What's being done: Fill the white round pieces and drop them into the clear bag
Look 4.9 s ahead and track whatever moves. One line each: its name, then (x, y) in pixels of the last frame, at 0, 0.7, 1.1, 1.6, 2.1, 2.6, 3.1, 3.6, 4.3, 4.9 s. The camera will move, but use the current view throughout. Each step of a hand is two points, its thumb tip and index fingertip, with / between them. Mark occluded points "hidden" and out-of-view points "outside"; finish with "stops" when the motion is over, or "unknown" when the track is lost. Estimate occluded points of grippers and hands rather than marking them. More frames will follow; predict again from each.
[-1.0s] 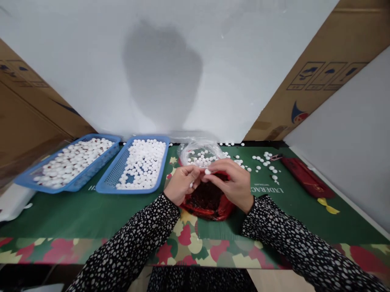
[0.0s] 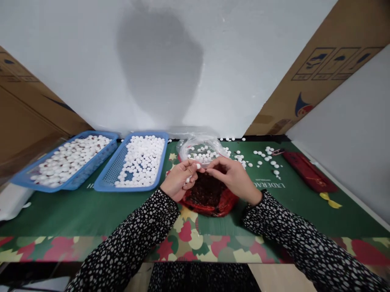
handful of white round pieces: (187, 179) (186, 178) (187, 178) (187, 176) (186, 172) hidden hidden hidden (189, 173) (190, 170)
left hand: (201, 164)/(200, 166) (200, 164)/(199, 163) (203, 166)/(200, 165) (205, 169)/(202, 168) (206, 169)/(203, 171) (189, 154)/(189, 172) (200, 170)/(203, 169) (200, 173)/(199, 172) (198, 160)/(195, 169) (205, 164)/(205, 165)
right hand: (207, 171)/(208, 172) (211, 165)/(211, 165) (211, 166)/(210, 166) (206, 172)/(206, 172) (205, 173)/(206, 170) (208, 157)/(205, 156) (209, 168)/(209, 171) (209, 167)/(210, 170) (212, 170)/(213, 173) (210, 171)/(212, 172)

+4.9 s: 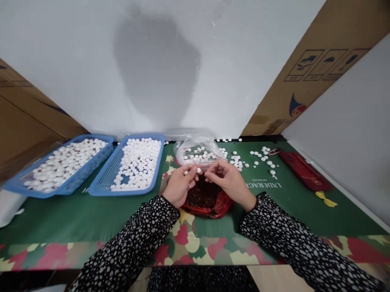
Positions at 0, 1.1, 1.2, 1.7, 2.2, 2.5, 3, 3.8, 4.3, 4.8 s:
left hand: (200, 167)/(201, 167) (195, 164)/(193, 165) (195, 165)/(193, 165) (197, 167)/(195, 170) (197, 167)/(194, 170) (197, 168)/(194, 169) (200, 169)/(197, 168) (201, 170)/(200, 171) stops
right hand: (206, 173)/(208, 174) (205, 188)/(203, 190) (207, 188)/(206, 190) (198, 192)/(194, 194) (200, 192)/(196, 191) (201, 187)/(200, 190) (204, 178)/(206, 178) (204, 175)/(205, 176) (203, 176)/(204, 176) (203, 176)/(201, 171)

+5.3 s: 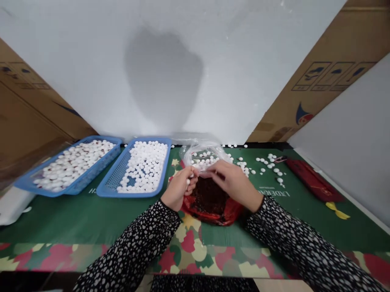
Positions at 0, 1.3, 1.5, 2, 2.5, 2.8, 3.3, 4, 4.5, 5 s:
handful of white round pieces: (190, 178) hidden hidden hidden hidden hidden hidden (193, 191) hidden hidden
left hand: (198, 168)/(197, 175) (211, 181)/(205, 178) (210, 181)/(206, 179) (208, 177)/(201, 178) (208, 181)/(202, 183) (207, 173)/(203, 173) (206, 173)/(197, 176) (201, 183)/(200, 177) (199, 166)/(200, 179) (204, 172)/(205, 171)
right hand: (209, 173)/(204, 172) (214, 176)/(211, 177) (212, 177)/(208, 177) (210, 179)/(204, 179) (211, 183)/(201, 186) (213, 176)/(210, 174) (207, 179)/(202, 176) (214, 165)/(211, 162) (210, 162)/(208, 162) (202, 196)/(194, 193)

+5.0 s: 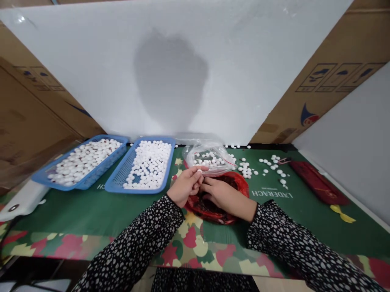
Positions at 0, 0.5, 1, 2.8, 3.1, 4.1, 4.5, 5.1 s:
white round piece: (200, 171) (201, 173) (206, 173) (209, 177) (209, 176) hidden hidden hidden
handful of white round pieces: hidden hidden (194, 176) (195, 177) (195, 176) (200, 177) (202, 177) (204, 178)
left hand: (206, 172)/(208, 171) (207, 172)/(205, 172) (210, 174)/(208, 173) (211, 176)/(213, 173) (210, 174)/(204, 171) (203, 169)/(206, 165) (213, 178)/(206, 178) (215, 180)/(208, 179)
right hand: (204, 196)/(196, 192) (210, 192)/(204, 193) (216, 173)/(214, 171) (213, 176)/(215, 176) (215, 179)/(208, 176) (210, 193)/(208, 196) (218, 177)/(219, 178) (215, 178)/(214, 179)

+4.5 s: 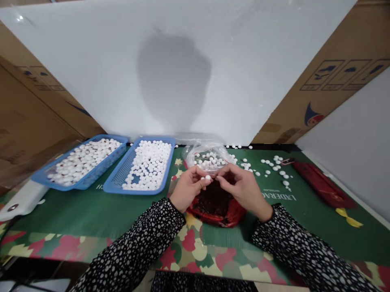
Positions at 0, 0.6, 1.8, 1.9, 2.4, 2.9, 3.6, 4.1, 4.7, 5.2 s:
white round piece: (208, 178) (209, 179) (208, 176) (217, 174) hidden hidden hidden hidden hidden hidden
white round piece: hidden hidden hidden hidden (196, 173) (195, 172) (208, 174) (210, 178) (237, 165) hidden
left hand: (213, 179)/(206, 179) (216, 182)/(208, 180) (213, 177)/(207, 171) (212, 176)/(209, 173) (202, 187)/(200, 177) (203, 174)/(202, 171) (212, 176)/(208, 174) (213, 178)/(212, 175) (204, 192)/(213, 182) (209, 178)/(212, 178)
right hand: (218, 178)/(219, 180) (216, 179)/(214, 180) (213, 180)/(211, 176) (220, 178)/(219, 175) (206, 197)/(199, 195) (212, 190)/(210, 190) (216, 180)/(217, 180) (215, 180)/(217, 181) (229, 167)/(224, 163) (209, 192)/(204, 191)

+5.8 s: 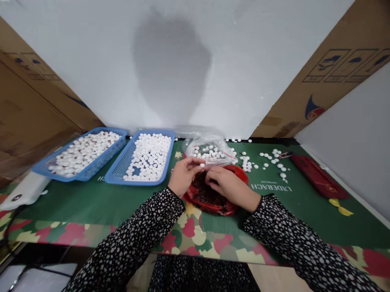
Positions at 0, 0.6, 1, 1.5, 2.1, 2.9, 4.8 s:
left hand: (205, 167)/(206, 163) (206, 166)/(205, 160) (207, 166)/(204, 160) (209, 168)/(206, 165) (210, 170)/(207, 168) (207, 170)/(206, 168) (144, 146)/(143, 135)
right hand: (209, 183)/(206, 185) (212, 172)/(214, 171) (214, 168)/(214, 166) (212, 169)/(212, 169) (211, 169)/(213, 167) (212, 169)/(209, 167) unknown

